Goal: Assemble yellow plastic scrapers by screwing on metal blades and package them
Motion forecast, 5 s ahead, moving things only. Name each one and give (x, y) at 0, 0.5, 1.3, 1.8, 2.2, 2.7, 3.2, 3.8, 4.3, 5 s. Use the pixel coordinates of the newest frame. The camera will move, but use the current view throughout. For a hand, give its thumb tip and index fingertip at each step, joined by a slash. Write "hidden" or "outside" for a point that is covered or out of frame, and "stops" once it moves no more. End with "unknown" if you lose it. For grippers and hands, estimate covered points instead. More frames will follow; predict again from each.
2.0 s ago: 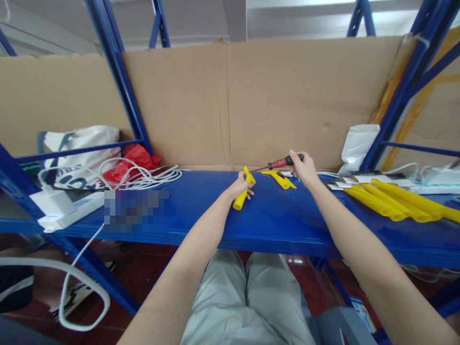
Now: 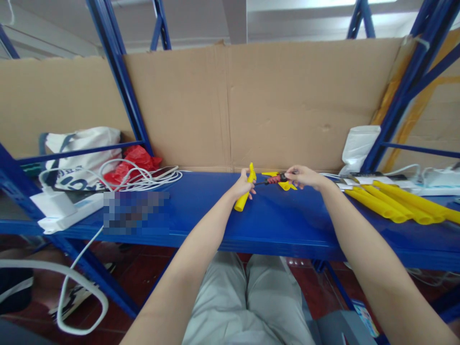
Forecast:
red and black screwdriver: (273, 179) (267, 193) stops
yellow plastic scraper: (245, 192) (251, 193) (254, 193) (250, 190) (251, 192) (254, 191) (262, 190) (261, 189) (255, 187) (248, 187)
left hand: (256, 185)/(252, 170) (260, 192)/(265, 175) (262, 193)/(269, 175) (258, 187)/(258, 167) (262, 188)/(258, 171) (264, 184)/(262, 170) (271, 184)/(276, 171) (270, 182)/(277, 173) (264, 178)/(267, 166) (253, 177)/(255, 174)
right hand: (281, 177)/(285, 175) (268, 185)/(271, 184) (269, 176)/(272, 176) (292, 172)/(291, 173) (307, 182)/(305, 181) (303, 168)/(300, 169) (275, 169)/(273, 173) (268, 170)/(268, 175) (290, 173)/(289, 170) (287, 172)/(286, 172)

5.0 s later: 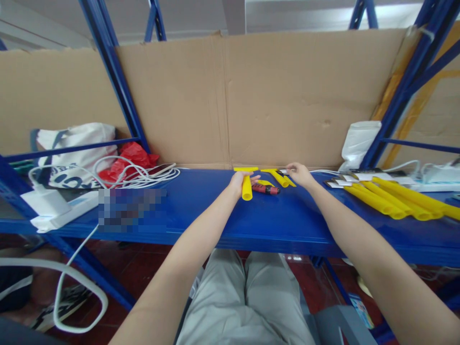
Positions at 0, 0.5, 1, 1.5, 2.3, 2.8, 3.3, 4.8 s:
small yellow plastic clamp plate: (264, 183) (264, 183) (265, 180) (294, 168) (297, 176) (291, 172) (290, 181) hidden
right hand: (286, 169)/(285, 169) (265, 188)/(267, 189) (270, 185)/(265, 181) (298, 162)/(302, 159) (299, 169)/(299, 166) (299, 169)/(300, 166) (293, 178)/(293, 179) (270, 189)/(272, 189)

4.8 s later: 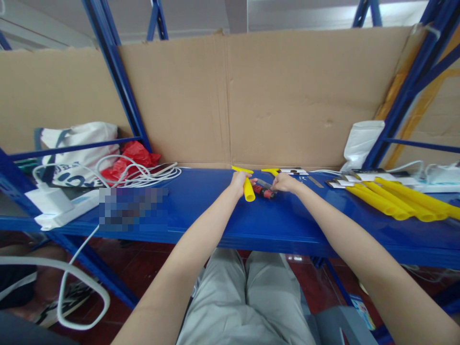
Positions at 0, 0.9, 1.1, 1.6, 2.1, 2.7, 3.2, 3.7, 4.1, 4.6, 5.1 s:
thin metal blade: (264, 184) (263, 181) (263, 180) (314, 172) (319, 173) (315, 179) stops
left hand: (252, 176)/(251, 169) (252, 176)/(251, 169) (253, 176)/(252, 169) (251, 177)/(251, 170) (252, 177)/(252, 170) (252, 178)/(252, 171) (252, 178)/(253, 171) (247, 168)/(250, 166) (250, 178)/(250, 169) (251, 176)/(250, 165) (248, 172)/(246, 162)
right hand: (272, 189)/(273, 188) (271, 184)/(268, 182) (272, 181)/(271, 181) (315, 168)/(319, 168) (318, 177)/(316, 178) (312, 182)/(312, 180) (313, 182)/(312, 180) (298, 168)/(296, 164) (257, 186)/(255, 185) (251, 189)/(255, 186) (253, 193)/(248, 178)

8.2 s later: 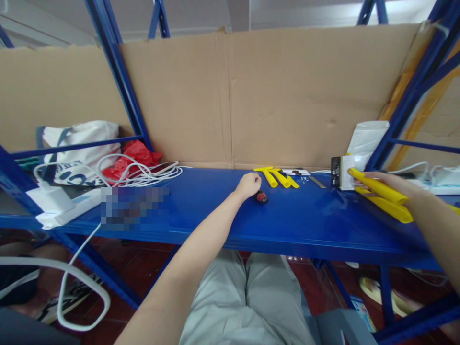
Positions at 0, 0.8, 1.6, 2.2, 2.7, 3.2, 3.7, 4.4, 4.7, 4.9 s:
yellow plastic scraper: (375, 185) (305, 166) (277, 171) (273, 171) (266, 178) (235, 166) (242, 180) (248, 180) (246, 183) (246, 186)
black and white packaging card: (344, 172) (287, 153) (271, 157) (266, 159) (260, 162) (260, 166) (289, 160) (298, 171) stops
left hand: (258, 178)/(261, 184) (263, 166)/(253, 150) (259, 160)/(247, 150) (265, 163)/(268, 165) (254, 158)/(257, 159) (234, 155)/(241, 157) (243, 171)/(240, 165) (250, 172)/(252, 168) stops
right hand: (364, 176)/(354, 181) (299, 164)/(297, 154) (274, 174)/(270, 162) (270, 174)/(273, 152) (272, 165)/(274, 167) (271, 164)/(277, 172) (300, 161)/(303, 160) (303, 167)/(301, 164) (286, 172)/(287, 174) (267, 186)/(268, 185)

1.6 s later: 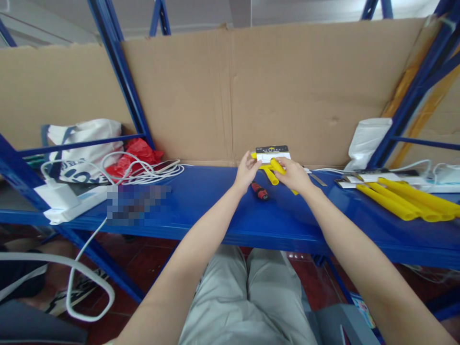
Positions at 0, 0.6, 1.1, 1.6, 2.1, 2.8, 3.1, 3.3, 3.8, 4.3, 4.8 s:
red and black screwdriver: (258, 191) (258, 191) (258, 191) (258, 191) (258, 191) (258, 191) (258, 191) (258, 191) (260, 188) (280, 170) (280, 164)
yellow plastic scraper: (278, 169) (274, 168) (267, 175) (236, 164) (243, 178) (250, 178) (248, 180) (248, 184) (244, 187) stops
black and white packaging card: (272, 154) (268, 157) (261, 160) (261, 164) (290, 158) (299, 169) (297, 169) (296, 169) (296, 169) hidden hidden
left hand: (261, 158)/(249, 147) (267, 161)/(270, 163) (256, 156)/(259, 157) (236, 152)/(242, 155) (245, 169)/(241, 163) (251, 170)/(253, 166) (250, 168)/(253, 168) (253, 168)/(255, 169) (251, 173)/(252, 173) (253, 175)/(251, 174) (255, 177)/(252, 176)
right hand: (276, 172)/(271, 159) (271, 171)/(274, 150) (274, 163)/(275, 165) (273, 162)/(278, 170) (301, 159)/(305, 157) (305, 165)/(303, 162) (288, 170)/(289, 171) (268, 184)/(270, 183) (262, 191)/(271, 195) (291, 159)/(295, 161) (294, 154)/(297, 158)

